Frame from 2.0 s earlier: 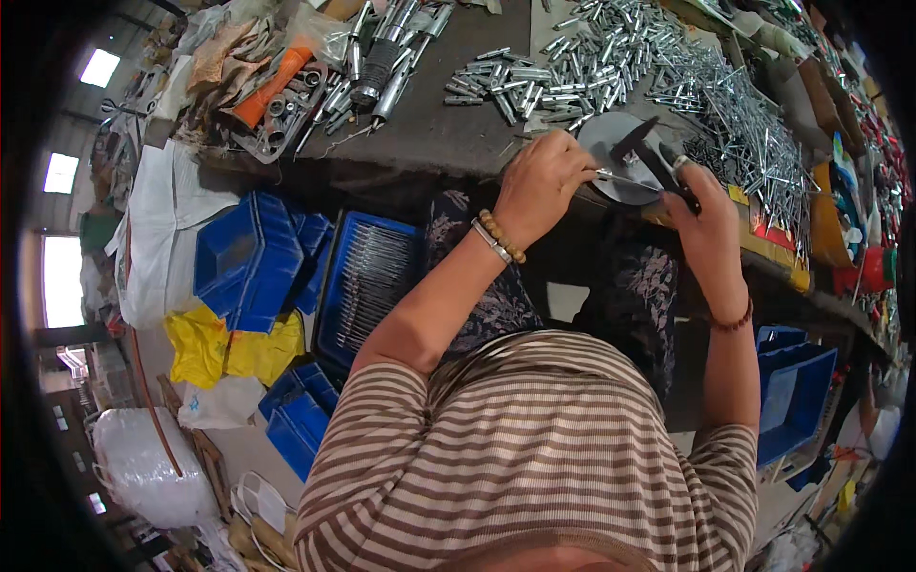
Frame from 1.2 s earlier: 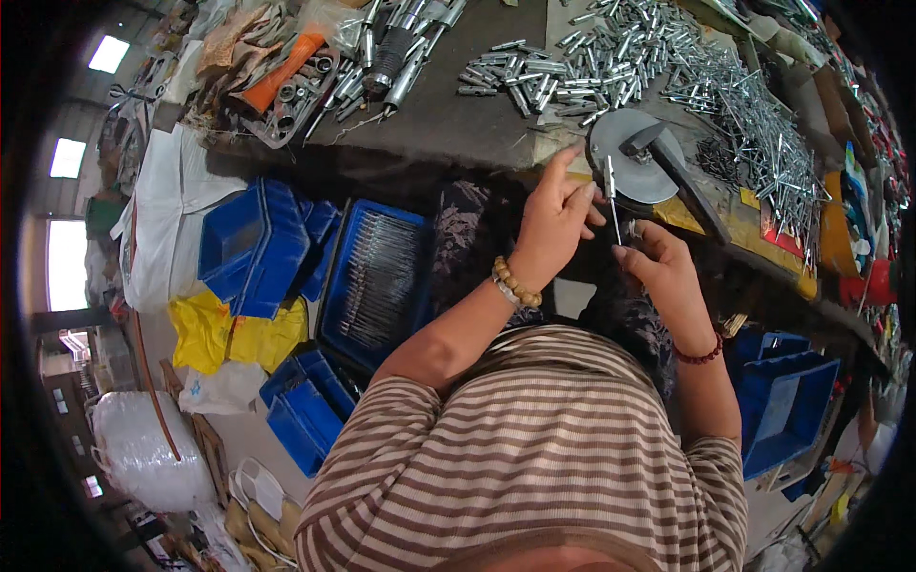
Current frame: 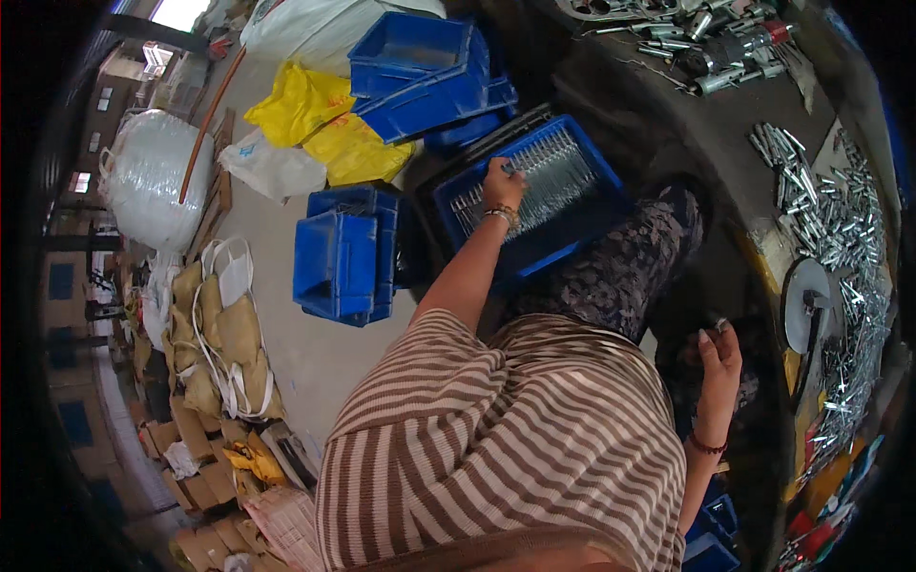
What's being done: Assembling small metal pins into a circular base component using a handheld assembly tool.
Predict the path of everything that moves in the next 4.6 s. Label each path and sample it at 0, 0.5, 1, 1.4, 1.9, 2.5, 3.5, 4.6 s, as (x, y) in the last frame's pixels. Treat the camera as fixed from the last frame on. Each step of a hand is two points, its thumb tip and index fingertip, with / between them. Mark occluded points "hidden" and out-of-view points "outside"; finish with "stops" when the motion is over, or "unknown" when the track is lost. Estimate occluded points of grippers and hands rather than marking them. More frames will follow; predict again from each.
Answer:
short silver socket: hidden hidden (789, 213) (779, 274) (782, 285) (781, 289) stops
thin metal rod: hidden hidden hidden hidden (844, 403) (789, 319) (789, 320) (786, 329)
left hand: (523, 173)/(505, 161) (715, 169)/(714, 157) (786, 222)/(790, 212) (776, 281)/(780, 266) (777, 291)/(781, 278) (777, 292)/(783, 282) (775, 288)/(781, 283) (772, 286)/(780, 285)
right hand: (703, 335)/(708, 316) (679, 333)/(682, 319) (722, 382)/(730, 366) (829, 423)/(836, 424) (842, 410)/(847, 402) (792, 343)/(803, 337) (790, 347)/(799, 343) (814, 385)/(822, 387)

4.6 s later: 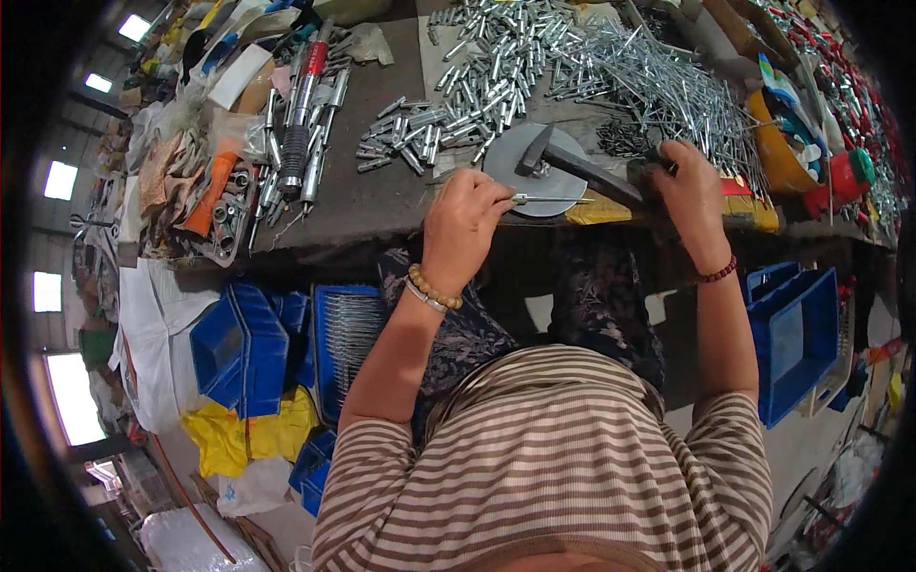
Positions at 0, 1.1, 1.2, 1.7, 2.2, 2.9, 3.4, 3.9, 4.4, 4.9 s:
black hammer: (578, 167) (578, 167) (578, 167) (578, 167) (578, 167) (556, 182) (562, 165) (566, 173) stops
short silver socket: (515, 199) (517, 191) (520, 191) (517, 193) (516, 190) (518, 196) (521, 193) (520, 199) (508, 203) (365, 306)
thin metal rod: (558, 200) (530, 195) (530, 195) hidden hidden (549, 194) (555, 192) (551, 215) (528, 242) (398, 324)
left hand: (503, 203)/(505, 194) (497, 202)/(502, 194) (497, 204)/(502, 194) (507, 200)/(503, 195) (503, 199)/(504, 192) (510, 201)/(505, 192) (508, 199)/(505, 193) (508, 199)/(507, 185) (504, 224)/(480, 192) (372, 312)/(354, 307)
right hand: (656, 166)/(665, 154) (532, 184)/(518, 157) (533, 185)/(523, 151) (539, 182)/(516, 160) (540, 194)/(529, 172) (592, 210)/(582, 197) (587, 201)/(579, 178) (578, 228)/(582, 213) (531, 269)/(531, 260) (523, 291)/(516, 271)

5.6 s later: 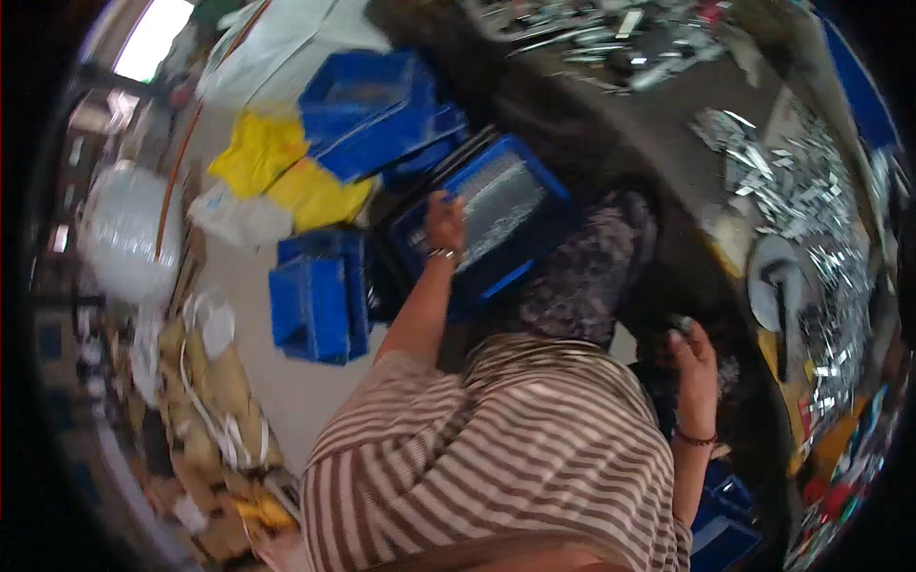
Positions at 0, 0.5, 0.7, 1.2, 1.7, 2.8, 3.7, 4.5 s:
short silver socket: hidden (704, 139) (695, 140) (704, 159) (746, 267) (750, 288) stops
thin metal rod: hidden hidden hidden hidden (815, 415) (760, 305) (757, 316) (758, 303)
left hand: (462, 199)/(447, 192) (698, 141)/(700, 122) (688, 149)/(692, 132) (708, 166)/(711, 144) (746, 262)/(750, 256) (740, 282)/(744, 272) stops
right hand: (674, 335)/(671, 320) (667, 343)/(664, 332) (677, 358)/(677, 344) (807, 403)/(816, 404) (818, 412)/(823, 413) (766, 325)/(771, 321) (797, 365)/(805, 367) (769, 302)/(784, 282)

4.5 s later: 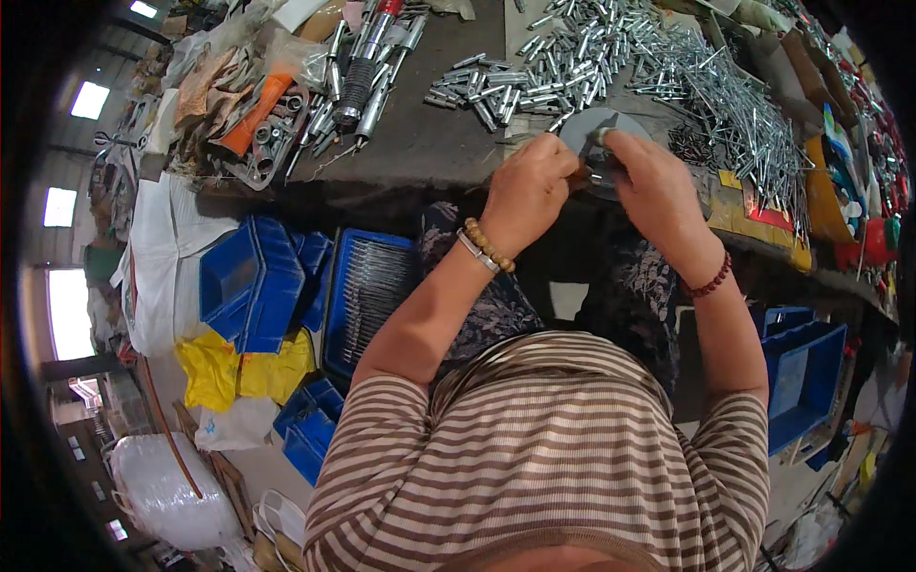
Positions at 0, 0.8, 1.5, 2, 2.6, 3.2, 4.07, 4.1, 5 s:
black hammer: (618, 132) (618, 132) (645, 164) (646, 158) (636, 168) stops
short silver socket: (591, 176) (589, 176) (591, 179) (591, 179) (587, 178) (524, 192) (360, 309) (360, 309) hidden
thin metal rod: (607, 183) (618, 186) (628, 189) (626, 188) (605, 214) (542, 251) hidden hidden hidden
left hand: (571, 178)/(573, 170) (567, 179)/(572, 172) (578, 183)/(576, 170) (576, 183)/(577, 171) (569, 190)/(571, 160) (537, 221)/(505, 183) (368, 307)/(353, 309) (366, 305)/(352, 308) (468, 125)/(459, 93)
right hand: (616, 171)/(610, 143) (611, 170)/(595, 130) (669, 199)/(671, 172) (660, 193)/(661, 174) (618, 236)/(625, 222) (566, 267)/(562, 238) (564, 277)/(557, 263) (566, 277)/(559, 263) (594, 283)/(592, 272)

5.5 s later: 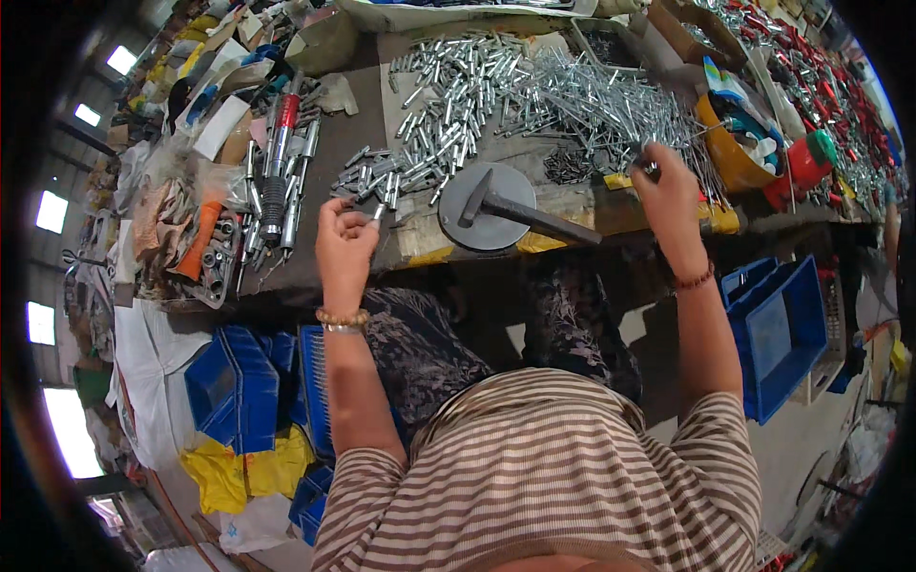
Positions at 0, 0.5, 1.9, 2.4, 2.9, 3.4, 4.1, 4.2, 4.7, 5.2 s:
black hammer: (522, 214) (522, 214) (522, 214) (522, 214) (522, 214) (522, 214) (522, 214) (514, 201) (522, 215) (521, 187)
short silver socket: (378, 213) (469, 231) (482, 232) (477, 236) (482, 235) stops
thin metal rod: hidden (640, 128) (502, 232) (518, 236) (520, 233) (497, 235) (494, 233) (518, 234) (520, 235) (518, 222)
left hand: (374, 224)/(354, 200) (463, 238)/(462, 211) (469, 239)/(465, 231) (468, 243)/(465, 236) (472, 242)/(467, 233) stops
right hand: (633, 167)/(644, 152) (634, 144)/(646, 126) (520, 233)/(521, 227) (600, 194)/(606, 183) (607, 180)/(618, 159) (500, 231)/(492, 190) (506, 231)/(493, 196) (538, 207)/(531, 175) (553, 242)/(547, 225) (548, 215)/(543, 198)

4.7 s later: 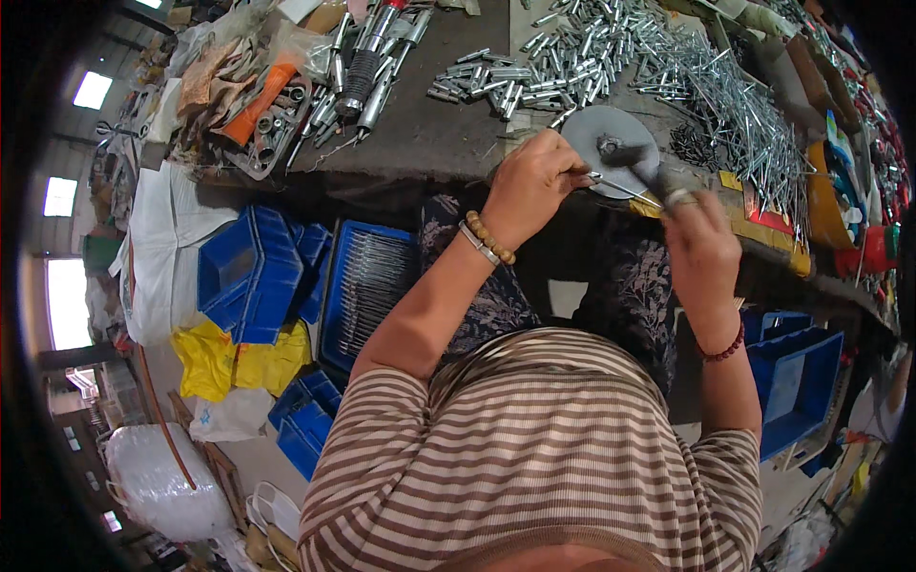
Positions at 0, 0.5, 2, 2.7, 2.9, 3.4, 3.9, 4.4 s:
black hammer: (648, 174) (651, 147) (643, 164) stops
short silver socket: (594, 176) (593, 175) (565, 181) (358, 311) hidden hidden hidden hidden
thin metal rod: (631, 193) (632, 180) (574, 229) hidden hidden hidden hidden hidden
left hand: (583, 181)/(579, 171) (581, 181)/(577, 168) (571, 207)/(543, 168) (368, 311)/(350, 310) (360, 312)/(346, 313) (510, 280)/(508, 275) (519, 299)/(521, 290) (522, 296)/(521, 291)
right hand: (669, 213)/(672, 195) (670, 185)/(672, 166) (573, 257)/(572, 245) (553, 273)/(548, 257) (557, 274)/(553, 253) (509, 324)/(503, 251) (514, 341)/(512, 268) (517, 336)/(513, 277)

